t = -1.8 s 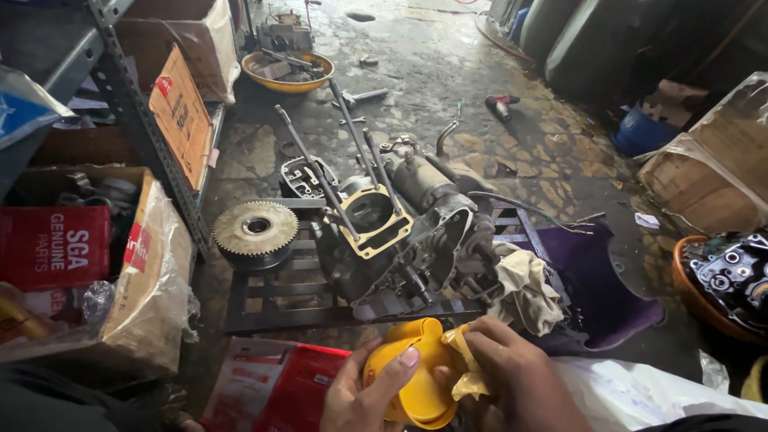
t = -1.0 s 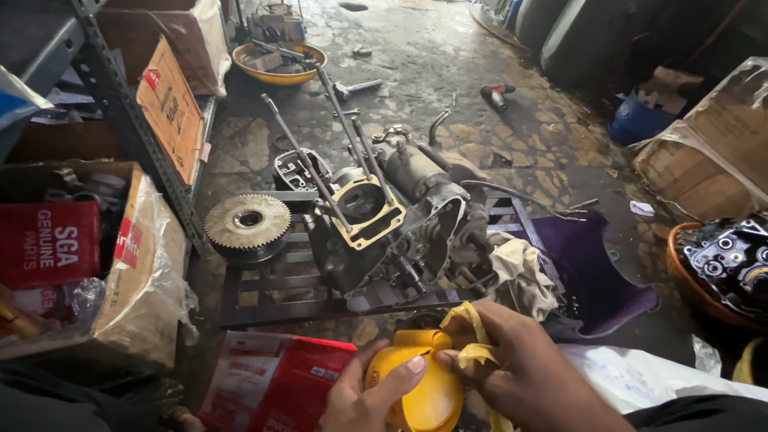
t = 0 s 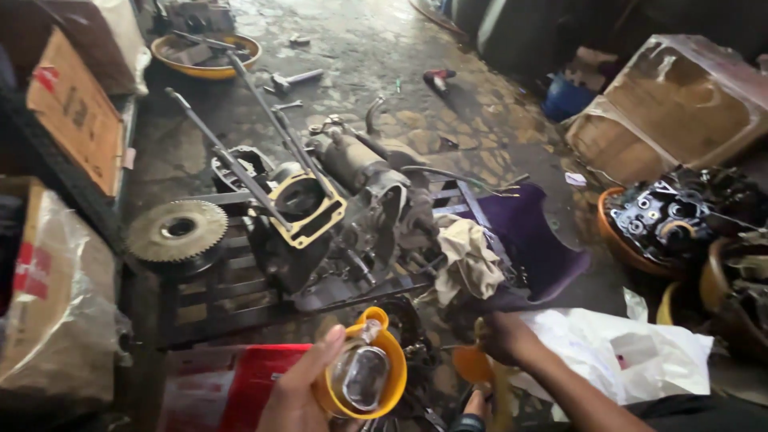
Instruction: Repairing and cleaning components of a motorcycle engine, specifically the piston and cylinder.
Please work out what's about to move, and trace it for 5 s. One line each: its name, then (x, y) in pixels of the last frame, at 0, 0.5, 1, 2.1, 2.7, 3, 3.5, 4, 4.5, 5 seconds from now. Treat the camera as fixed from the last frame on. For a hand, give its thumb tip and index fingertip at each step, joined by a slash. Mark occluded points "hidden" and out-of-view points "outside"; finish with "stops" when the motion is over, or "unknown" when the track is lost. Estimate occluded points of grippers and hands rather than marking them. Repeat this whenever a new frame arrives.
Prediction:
yellow plastic container: (360, 374) (357, 362) (368, 364) (338, 349) (331, 366) (333, 373) (350, 380) (357, 382) (340, 365) (224, 329)
round yellow lid: (472, 364) (463, 332) stops
yellow tape strip: (499, 386) (507, 358) (496, 299) (434, 329) stops
silver piston: (361, 377) (357, 366) (366, 369) (337, 353) (333, 365) (336, 372) (346, 379) (357, 384) (345, 357) (434, 246)
left hand: (337, 329)/(371, 335) (332, 317)/(362, 320) (343, 327)/(375, 333) (306, 304)/(345, 312) (309, 310)/(341, 311) (312, 312)/(347, 317) (327, 311)/(359, 311) (326, 319)/(357, 325) (299, 313)/(351, 316) (211, 298)/(240, 305)
right hand: (488, 343)/(486, 334) (499, 315)/(507, 312) (508, 290)/(515, 296) (469, 377)/(458, 391) (354, 365)/(333, 343) (346, 371)/(325, 340) (372, 392)/(348, 369) (366, 377)/(341, 356) (356, 353)/(338, 334) (449, 250)/(427, 240)

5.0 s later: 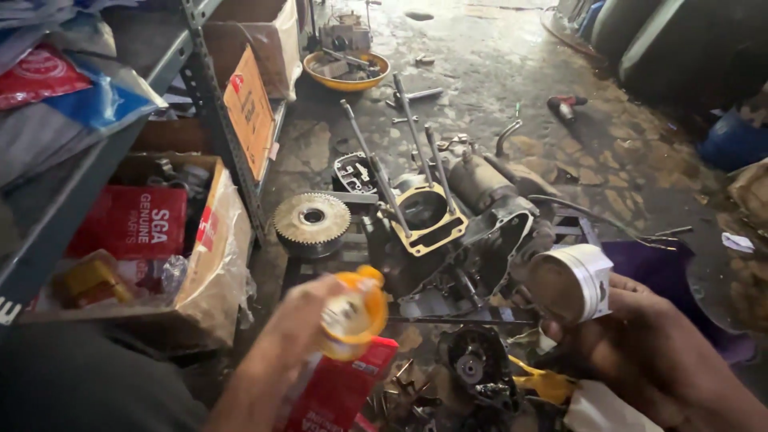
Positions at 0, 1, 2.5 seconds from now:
yellow plastic container: (350, 314) (349, 276) (349, 276)
silver piston: (570, 286) (619, 299) (500, 320)
left hand: (344, 284)/(363, 297) (339, 255)/(327, 259) unknown
right hand: (591, 294)/(559, 277) (634, 317)/(615, 294) (515, 322)/(503, 292)

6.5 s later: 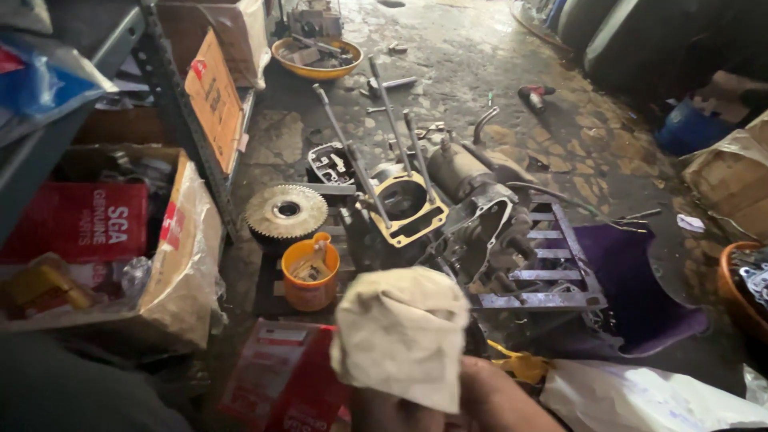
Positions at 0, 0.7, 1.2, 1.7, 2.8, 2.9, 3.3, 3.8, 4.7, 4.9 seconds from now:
silver piston: hidden hidden hidden (540, 277) (393, 274) (390, 272) (365, 298) (457, 339) hidden hidden
beige cloth rag: hidden hidden hidden (439, 362) (411, 376) (412, 372) (575, 366) (546, 349) (495, 318) (519, 333)
right hand: (424, 366)/(421, 368) (416, 371)/(416, 370) (435, 386)/(429, 359) (542, 297)/(518, 274) outside/(466, 431) outside/(459, 427) (649, 307)/(588, 293) unknown

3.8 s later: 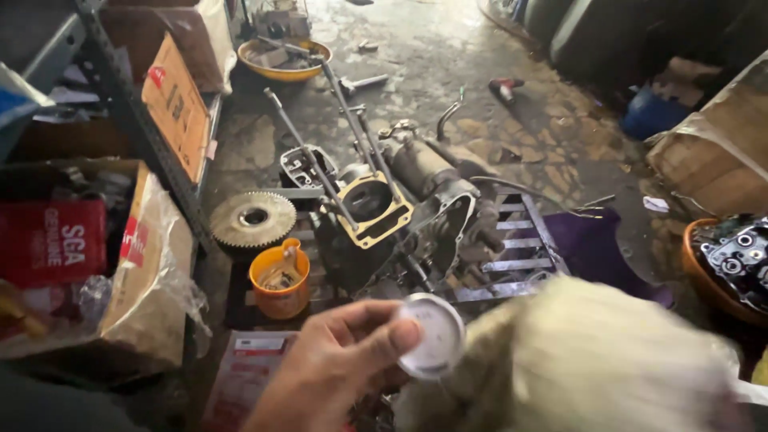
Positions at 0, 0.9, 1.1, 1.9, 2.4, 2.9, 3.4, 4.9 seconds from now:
silver piston: (428, 336) hidden hidden (459, 330) hidden hidden hidden (447, 362)
beige cloth rag: (521, 337) (471, 310) (491, 325) (483, 321) (422, 334) (433, 359) (438, 376) (556, 344)
left hand: (407, 318)/(426, 314) (429, 346)/(433, 308) (434, 357)/(409, 304) (444, 363)/(429, 326) (391, 336)/(423, 320) (409, 348)/(414, 332) (421, 355)/(421, 340) (408, 363)/(392, 332)

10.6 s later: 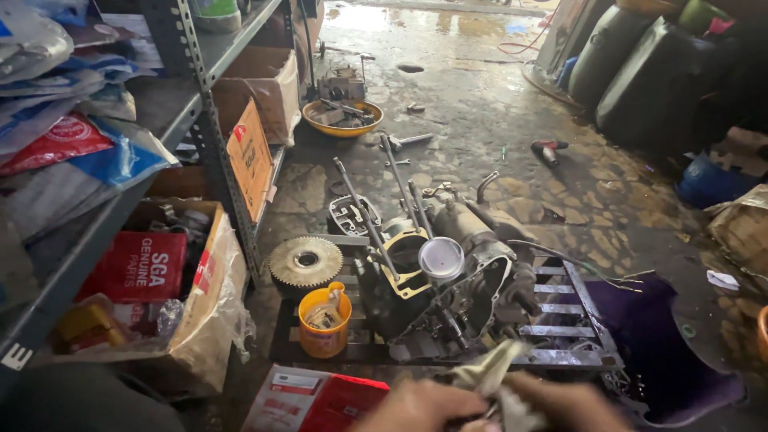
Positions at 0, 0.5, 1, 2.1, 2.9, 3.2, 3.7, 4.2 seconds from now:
beige cloth rag: (494, 382) (609, 344) (590, 353) (582, 308) stops
small zip bag with clips: hidden hidden (328, 308) (472, 372) (509, 406) stops
left hand: (461, 411)/(465, 403) (328, 301)/(308, 298) (303, 284)/(295, 287) (412, 323)/(430, 309) (461, 365)/(482, 376) (467, 366)/(485, 377) (469, 365)/(488, 381) (470, 366)/(491, 386)

